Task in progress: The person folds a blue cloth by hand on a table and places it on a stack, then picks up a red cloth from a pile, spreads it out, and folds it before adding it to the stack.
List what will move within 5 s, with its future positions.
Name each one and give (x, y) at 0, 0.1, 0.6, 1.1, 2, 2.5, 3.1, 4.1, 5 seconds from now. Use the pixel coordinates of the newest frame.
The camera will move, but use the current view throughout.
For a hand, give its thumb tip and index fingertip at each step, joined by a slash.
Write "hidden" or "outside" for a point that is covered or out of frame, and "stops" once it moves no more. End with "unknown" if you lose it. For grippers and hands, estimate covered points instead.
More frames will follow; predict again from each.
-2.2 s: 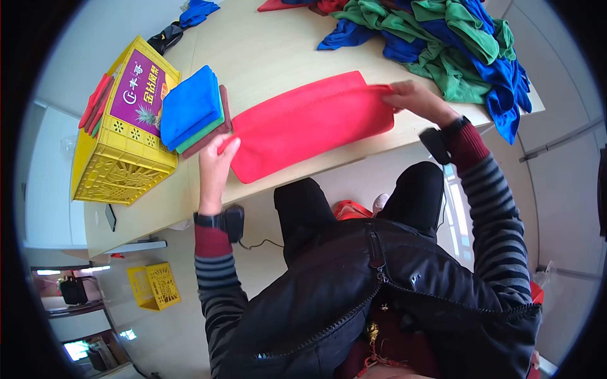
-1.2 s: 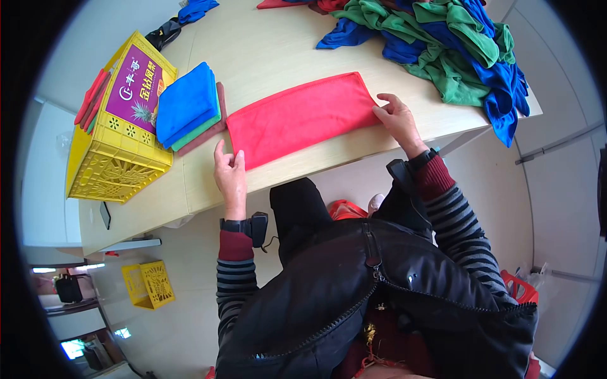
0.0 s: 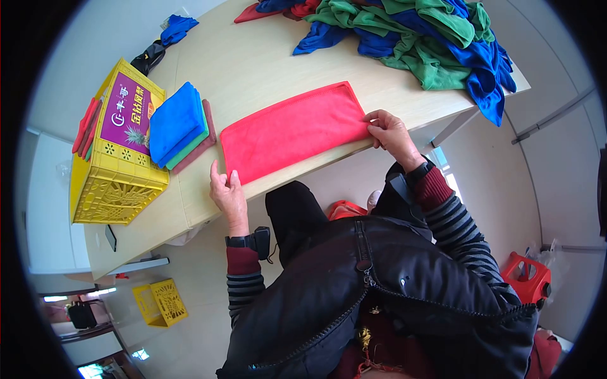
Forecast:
left hand: (233, 173)/(215, 161) (235, 173)/(216, 161) (237, 174)/(216, 160) (300, 158)/(291, 134) (280, 159)/(267, 139) (322, 154)/(321, 135) (327, 162)/(329, 138) (269, 143)/(257, 123) (307, 145)/(298, 123)
right hand: (368, 128)/(363, 122) (369, 129)/(364, 122) (375, 132)/(371, 123) (286, 166)/(288, 136) (379, 137)/(379, 120) (365, 132)/(357, 117) (375, 123)/(368, 111) (319, 125)/(325, 99) (314, 137)/(314, 111)

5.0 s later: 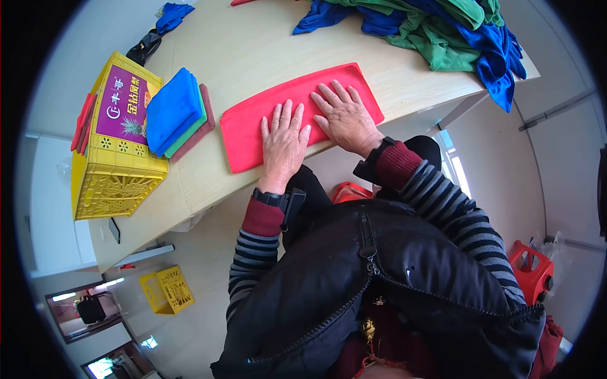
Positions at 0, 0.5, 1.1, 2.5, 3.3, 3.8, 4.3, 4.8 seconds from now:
red cloth: (301, 114) (301, 114) (301, 114) (277, 124) (322, 99) stops
left hand: (309, 127)/(298, 104) (299, 130)/(285, 108) (273, 137)/(256, 119) (210, 139)/(211, 127) (335, 73)/(330, 76) (319, 86)/(308, 86) (307, 118)/(299, 98) (314, 126)/(302, 101)
right hand: (316, 118)/(315, 91) (311, 126)/(309, 99) (312, 120)/(312, 93) (275, 125)/(275, 99) (313, 168)/(308, 141) (321, 169)/(311, 140) (323, 164)/(310, 142) (308, 130)/(302, 103)

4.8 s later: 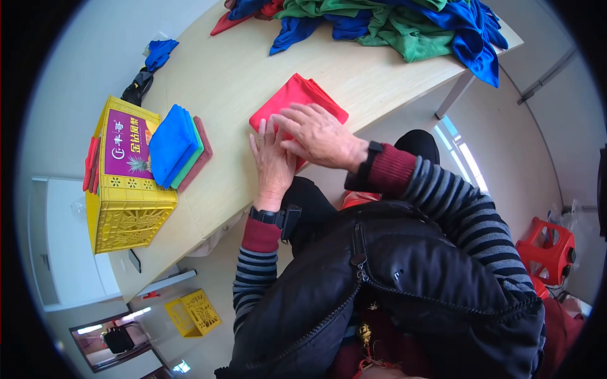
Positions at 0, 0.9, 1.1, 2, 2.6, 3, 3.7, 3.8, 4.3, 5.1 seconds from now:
red cloth: (299, 117) (291, 125) (291, 125) (291, 125) (290, 124) (287, 125) (280, 123) (283, 120) (278, 123) (278, 123)
left hand: (297, 141)/(282, 119) (276, 132)/(259, 117) (299, 157)/(285, 134) (292, 162)/(291, 138) (280, 126)/(268, 107) (271, 125)/(256, 112) (274, 124)/(260, 110) (285, 111)/(273, 95) (282, 107)/(270, 92) (283, 133)/(269, 115)
right hand: (288, 146)/(279, 122) (289, 121)/(288, 97) unknown

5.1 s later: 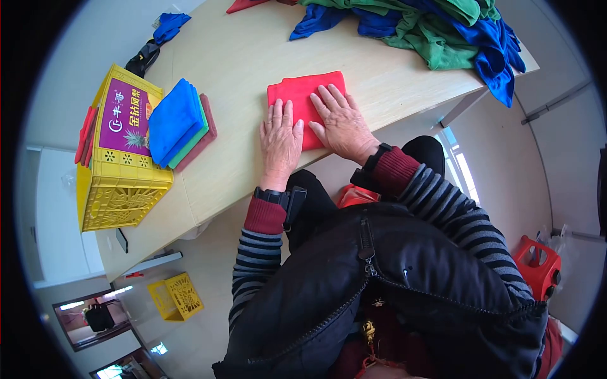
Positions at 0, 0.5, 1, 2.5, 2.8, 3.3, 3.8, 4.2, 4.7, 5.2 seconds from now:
red cloth: (307, 112) (307, 112) (307, 112) (307, 112) (307, 112) (307, 112) (307, 112) (307, 112) (303, 114) (289, 112)
left hand: (299, 122)/(286, 101) (297, 115)/(284, 95) (307, 105)/(294, 85) (300, 109)/(288, 92) (297, 113)/(284, 95) (295, 124)/(280, 105) (306, 145)/(287, 123) (304, 124)/(285, 102) (295, 150)/(299, 128) (275, 125)/(267, 107)
right hand: (313, 122)/(316, 94) (323, 113)/(328, 84) (311, 107)/(316, 81) (302, 118)/(302, 91) (303, 116)/(304, 89) (303, 117)/(304, 90) (297, 134)/(291, 108) (299, 116)/(297, 90) (310, 109)/(305, 89) (310, 115)/(306, 95)

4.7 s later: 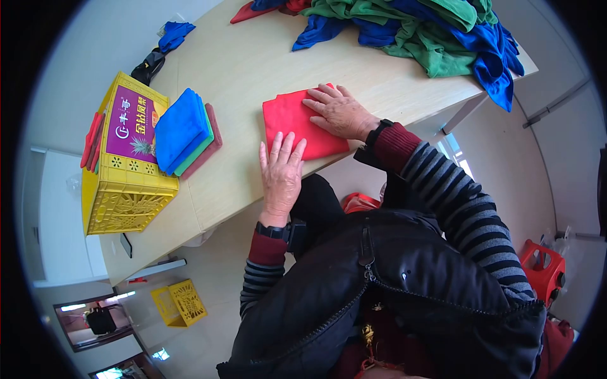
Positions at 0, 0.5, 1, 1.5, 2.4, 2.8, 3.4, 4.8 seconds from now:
red cloth: (305, 124) (293, 122) (293, 121) (299, 124) stops
left hand: (299, 159)/(302, 138) (279, 135)/(271, 117) (297, 141)/(280, 121) (305, 156)/(290, 132) (291, 135)/(271, 117) (291, 134)/(266, 117) (292, 128)/(267, 112) (314, 159)/(285, 134)

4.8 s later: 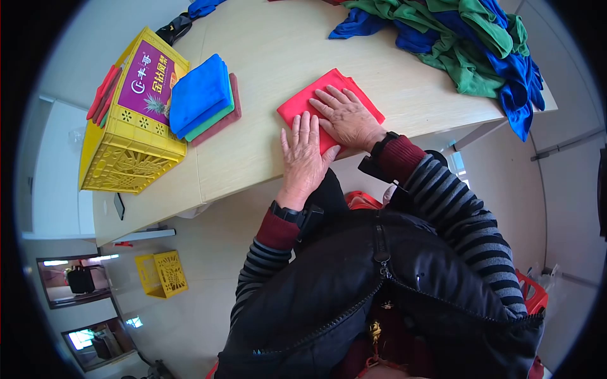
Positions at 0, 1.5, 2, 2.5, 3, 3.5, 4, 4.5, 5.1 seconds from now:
red cloth: (330, 115) (330, 115) (330, 115) (330, 115) (327, 116) (302, 160) (217, 120) (191, 85) (187, 87)
left hand: (337, 147)/(313, 116) (327, 146)/(309, 122) (326, 143)/(308, 119) (324, 123)/(305, 101) (314, 137)/(296, 116) (286, 177)/(297, 167) (186, 123)/(195, 110) (171, 93)/(180, 85) (168, 97)/(179, 86)
right hand: (320, 120)/(313, 98) (318, 132)/(312, 109) (331, 108)/(329, 86) (318, 106)/(315, 86) (331, 104)/(333, 81) (306, 150)/(299, 124) (353, 127)/(350, 109) (353, 127)/(352, 108) unknown

